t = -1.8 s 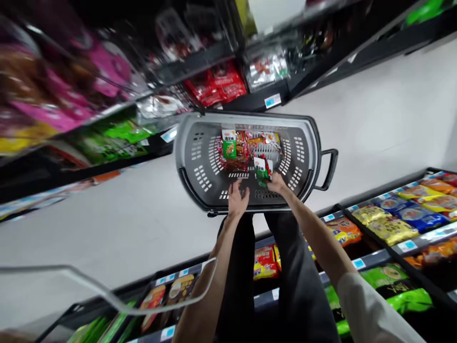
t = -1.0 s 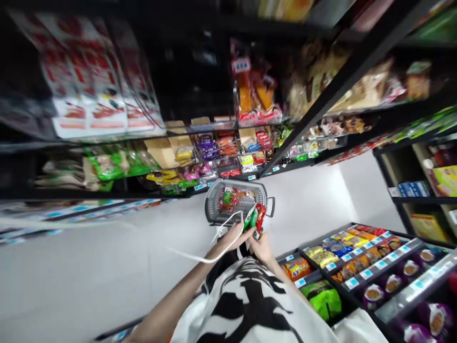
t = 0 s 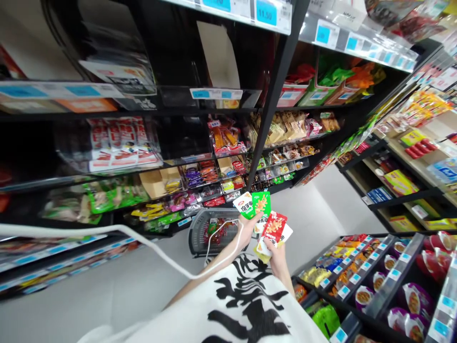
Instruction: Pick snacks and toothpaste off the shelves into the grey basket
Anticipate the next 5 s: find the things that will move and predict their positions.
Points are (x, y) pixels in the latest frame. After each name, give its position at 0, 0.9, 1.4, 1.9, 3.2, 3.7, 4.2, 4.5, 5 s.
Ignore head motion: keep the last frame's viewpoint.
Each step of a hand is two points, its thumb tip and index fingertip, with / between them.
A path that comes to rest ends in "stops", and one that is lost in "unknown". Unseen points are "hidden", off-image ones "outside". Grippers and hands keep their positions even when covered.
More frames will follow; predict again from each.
green and white snack packets: (255, 205) (249, 226) (245, 239) (230, 212) (226, 211) (213, 212) (223, 219) (222, 220) (231, 220)
red and white snack packet: (272, 232) (265, 219) (261, 218) (258, 215) (256, 215) (267, 219) (249, 233) (254, 236) (244, 241)
yellow and white snack packet: (284, 234) hidden hidden (270, 218) (271, 218) (283, 215) (265, 224) (269, 226) (254, 229)
right hand: (265, 238)/(268, 232) (271, 224)/(266, 217) (262, 222)/(261, 214) (247, 226)/(253, 219) (245, 226)/(252, 217) (265, 221)/(266, 216) (249, 236)/(253, 226) (254, 241)/(256, 232) (244, 244)/(246, 231)

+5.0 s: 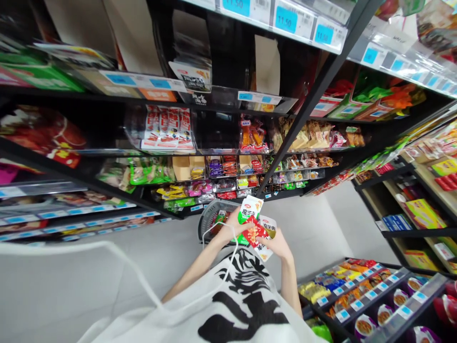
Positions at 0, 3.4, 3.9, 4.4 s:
green and white snack packets: (248, 214) outside hidden hidden
red and white snack packet: (257, 236) hidden hidden (206, 212)
yellow and white snack packet: (268, 228) hidden hidden (225, 201)
left hand: (256, 225)/(251, 207) outside outside outside

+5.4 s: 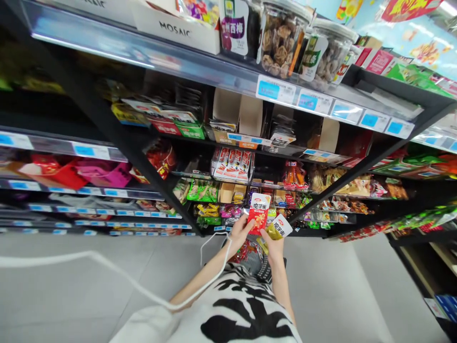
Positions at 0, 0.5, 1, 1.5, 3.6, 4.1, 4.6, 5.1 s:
red and white snack packet: (258, 213) (253, 214) (249, 215) (244, 216) hidden hidden hidden hidden
yellow and white snack packet: (276, 232) (275, 230) (276, 232) (272, 228) (282, 248) (271, 246) (268, 245) (265, 234)
right hand: (262, 229)/(268, 225) (260, 229)/(265, 226) (261, 230)/(267, 227) (256, 229)/(261, 226) (271, 246)/(273, 244) (283, 234)/(267, 236) (274, 235)/(264, 234) (269, 232)/(269, 230)

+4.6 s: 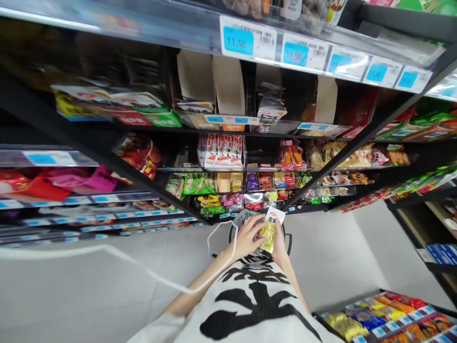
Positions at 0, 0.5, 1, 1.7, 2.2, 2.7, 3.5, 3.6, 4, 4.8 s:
yellow and white snack packet: (271, 230) (267, 220) (265, 225) (266, 226) (255, 229) (236, 132) hidden hidden hidden hidden
left hand: (265, 239)/(270, 227) (263, 242)/(269, 227) (263, 234)/(262, 228) (261, 230)/(262, 228) (247, 223)/(252, 227) (211, 228)/(219, 231) (213, 246)/(218, 245) (219, 251)/(224, 251) (244, 262)/(246, 263) (242, 248)/(243, 245)
right hand: (276, 219)/(266, 219) (270, 217)/(270, 214) (274, 219)/(274, 225) (276, 221)/(276, 227) (261, 222)/(264, 226) (254, 149)/(257, 139) (230, 139)/(230, 129) (249, 167)/(248, 160) (268, 249)/(266, 246) (249, 244)/(250, 236)

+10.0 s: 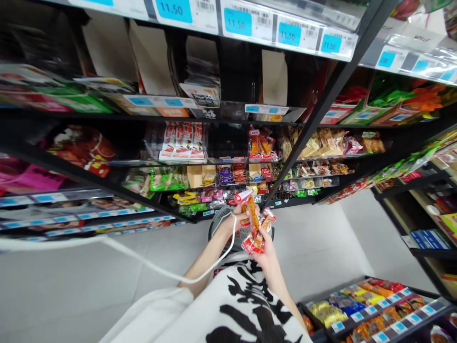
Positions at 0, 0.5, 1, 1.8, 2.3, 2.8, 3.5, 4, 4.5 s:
red-edged clear snack packet: (260, 232) (280, 229) (282, 230) (286, 232) (273, 228) (284, 239) (274, 236) (250, 229) (251, 231)
red-edged clear snack packet: (262, 234) (282, 231) (284, 232) (288, 234) (275, 230) (286, 240) (275, 239) (274, 239) (272, 230)
right hand: (258, 226)/(253, 229) (271, 226)/(269, 224) unknown

